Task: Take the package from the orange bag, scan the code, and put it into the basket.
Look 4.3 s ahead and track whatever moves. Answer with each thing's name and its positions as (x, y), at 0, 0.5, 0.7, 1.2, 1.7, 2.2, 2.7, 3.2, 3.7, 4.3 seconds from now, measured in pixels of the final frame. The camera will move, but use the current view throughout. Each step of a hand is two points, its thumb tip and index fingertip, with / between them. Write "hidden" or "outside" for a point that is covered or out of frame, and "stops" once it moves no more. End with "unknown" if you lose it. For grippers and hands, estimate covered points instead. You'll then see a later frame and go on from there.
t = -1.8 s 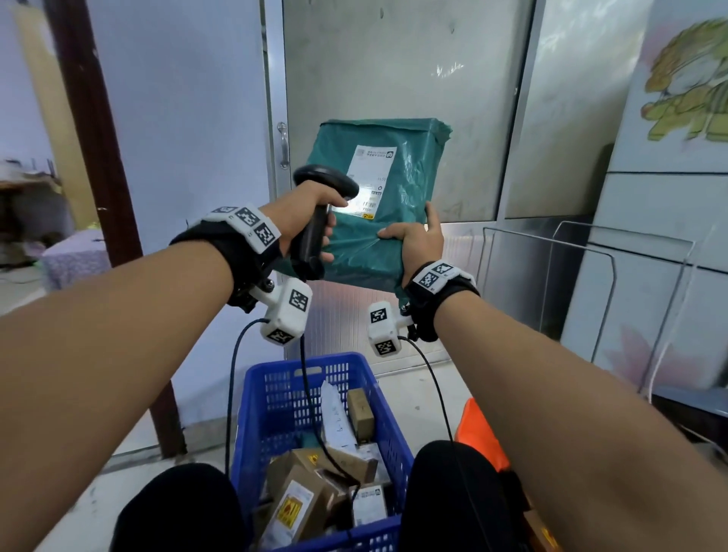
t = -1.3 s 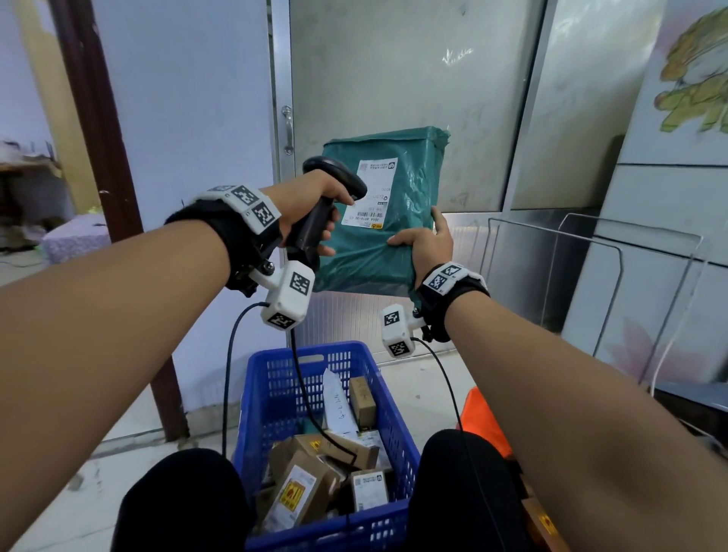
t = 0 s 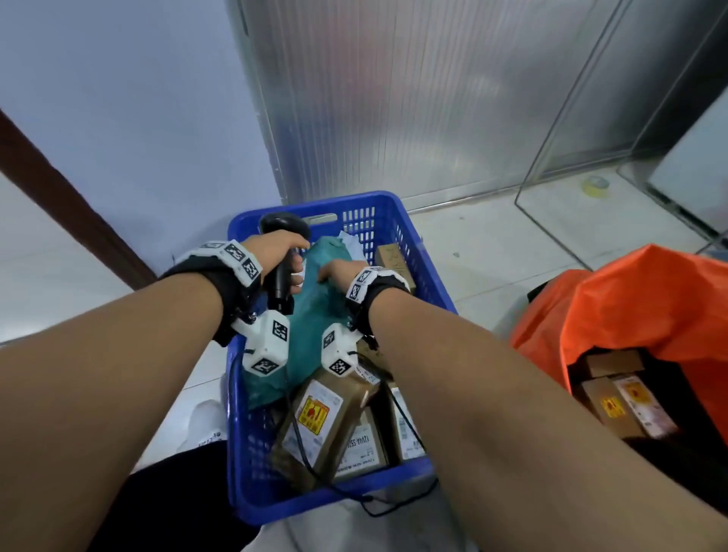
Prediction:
black barcode scanner: (281, 253) (626, 193) outside (663, 381) (630, 381) outside (719, 14) (165, 96) (250, 197) (271, 213)
small cardboard box with yellow stickers: (612, 409) (612, 409) (612, 409) (612, 409) (597, 410) (697, 368) (636, 138) (379, 194) (393, 214) (399, 277)
left hand: (306, 248)/(293, 257) (660, 200)/(636, 218) outside (670, 403)/(664, 404) (635, 404)/(626, 405) outside outside/(725, 93) (271, 116)/(217, 137) (328, 290)/(299, 261) (304, 302)/(296, 284)
right hand: (316, 281)/(328, 280) (678, 214)/(663, 222) outside (640, 443)/(661, 424) (605, 456)/(637, 429) (719, 412)/outside (696, 193)/(723, 150) (475, 152)/(498, 178) (473, 179)/(479, 207) (442, 242)/(473, 249)

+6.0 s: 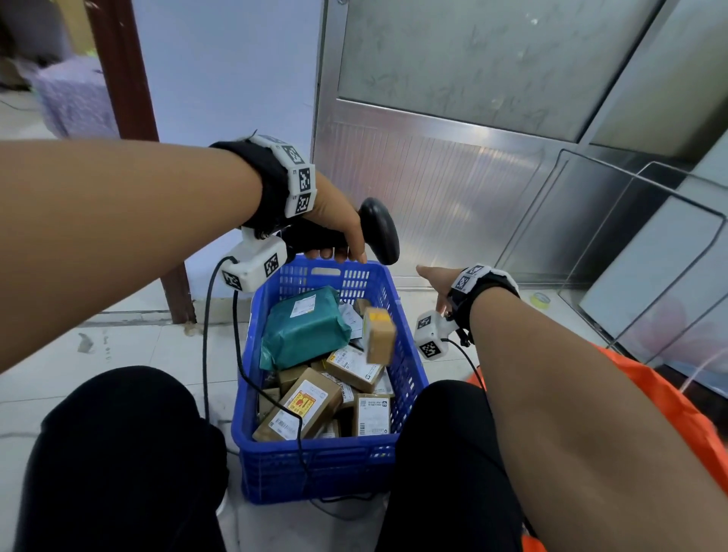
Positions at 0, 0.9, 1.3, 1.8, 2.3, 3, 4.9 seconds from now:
black barcode scanner: (350, 233) (579, 357) (588, 432) (565, 484) (593, 378) (425, 156) (327, 156)
small cardboard box with yellow stickers: (379, 335) hidden hidden hidden hidden (373, 383) (373, 383)
small cardboard box with yellow stickers: hidden hidden hidden hidden (614, 441) (505, 215) (413, 196)
left hand: (356, 265)/(344, 258) (576, 378)/(569, 372) (584, 450)/(574, 446) (556, 501)/(550, 496) (596, 405)/(587, 400) (444, 183)/(428, 186) (339, 187)/(323, 187)
right hand: (414, 266)/(434, 304) (619, 423)/(633, 440) (599, 497)/(602, 517) unknown

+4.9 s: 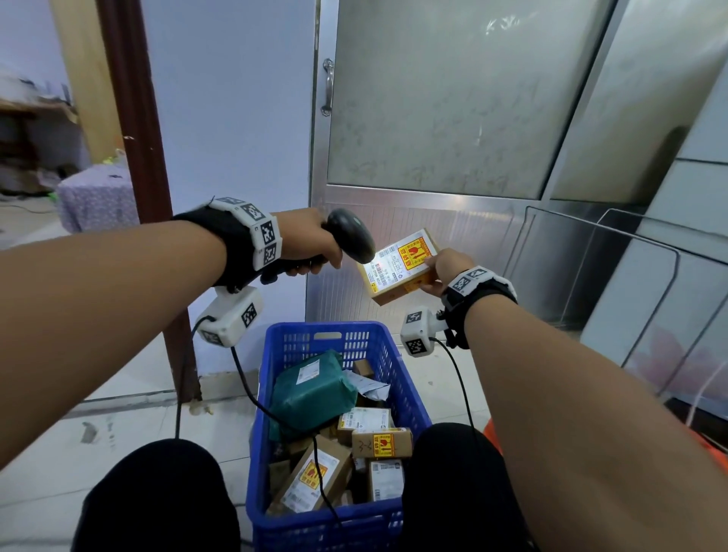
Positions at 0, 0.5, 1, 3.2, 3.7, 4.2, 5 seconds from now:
black barcode scanner: (328, 241) (332, 252) (335, 260) (578, 395) (616, 523) outside (543, 357)
small cardboard box with yellow stickers: (399, 266) (401, 274) (403, 282) (303, 454) stops
small cardboard box with yellow stickers: hidden hidden hidden hidden hidden outside (577, 401)
left hand: (339, 264)/(326, 266) (341, 276)/(329, 276) (343, 283)/(333, 283) (587, 414)/(577, 414) (622, 549)/(617, 545) outside (558, 380)/(548, 383)

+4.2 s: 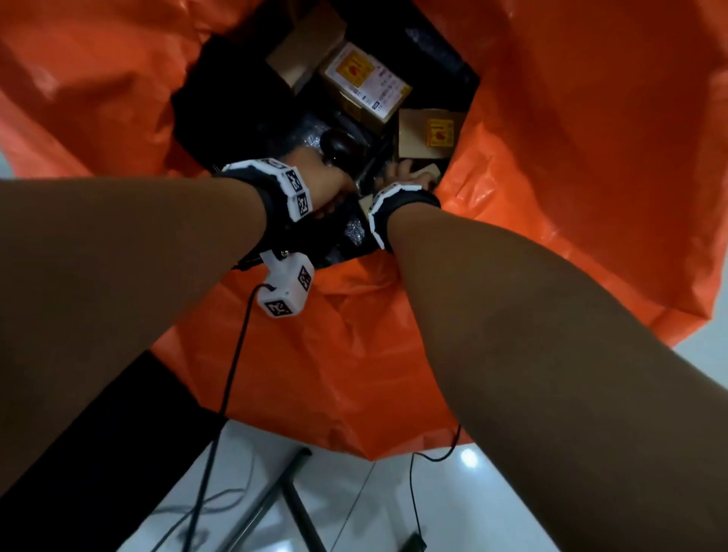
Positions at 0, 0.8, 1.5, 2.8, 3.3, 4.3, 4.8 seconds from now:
black barcode scanner: (338, 156) hidden hidden hidden hidden hidden outside
small cardboard box with yellow stickers: (409, 186) outside hidden hidden hidden outside outside

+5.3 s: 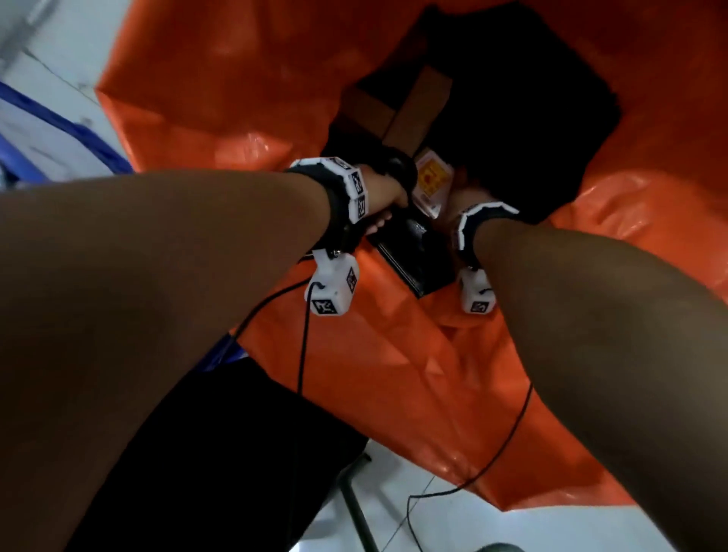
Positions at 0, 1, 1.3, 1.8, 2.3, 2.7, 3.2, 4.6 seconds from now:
small cardboard box with yellow stickers: (432, 183) hidden hidden hidden hidden hidden outside outside

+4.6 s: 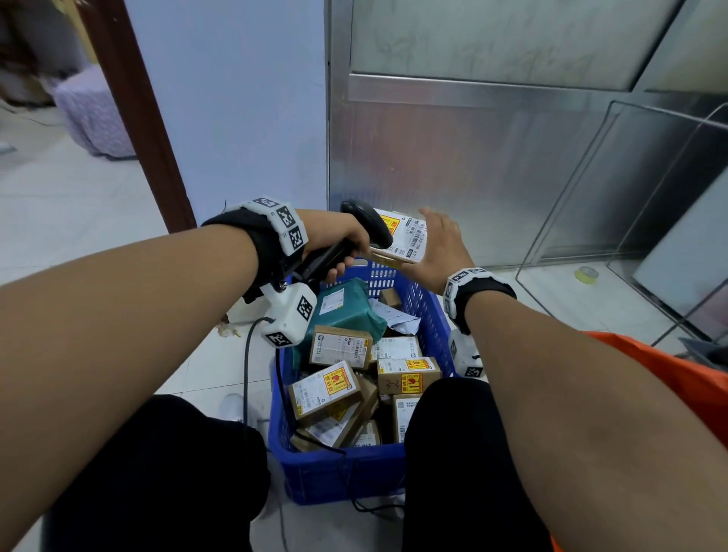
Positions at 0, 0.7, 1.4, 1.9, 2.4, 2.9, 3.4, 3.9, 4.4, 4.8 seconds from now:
black barcode scanner: (347, 237) (338, 238) (610, 346) (604, 468) (590, 452) (561, 332) (380, 269) (310, 287) (323, 280) (317, 280)
small cardboard box with yellow stickers: (399, 238) (385, 267) (413, 358) stops
small cardboard box with yellow stickers: hidden hidden outside (592, 528) (586, 508) (578, 388) (420, 277) (364, 306) (347, 286) (345, 282)
left hand: (366, 256)/(354, 256) (360, 249)/(350, 257) (617, 370)/(604, 370) (607, 493)/(597, 487) (594, 474)/(584, 473) (576, 356)/(563, 355) (398, 282)/(386, 291) (330, 292)/(325, 298) (349, 269)/(328, 278) (346, 266)/(341, 278)
right hand: (400, 266)/(424, 210) (394, 291)/(416, 236) (681, 432)/(698, 438) (602, 526)/(616, 520) (579, 516)/(599, 518) (585, 410)/(587, 405) (427, 282)/(434, 283) (364, 302)/(376, 302) (339, 281)/(354, 283) (352, 260)/(350, 267)

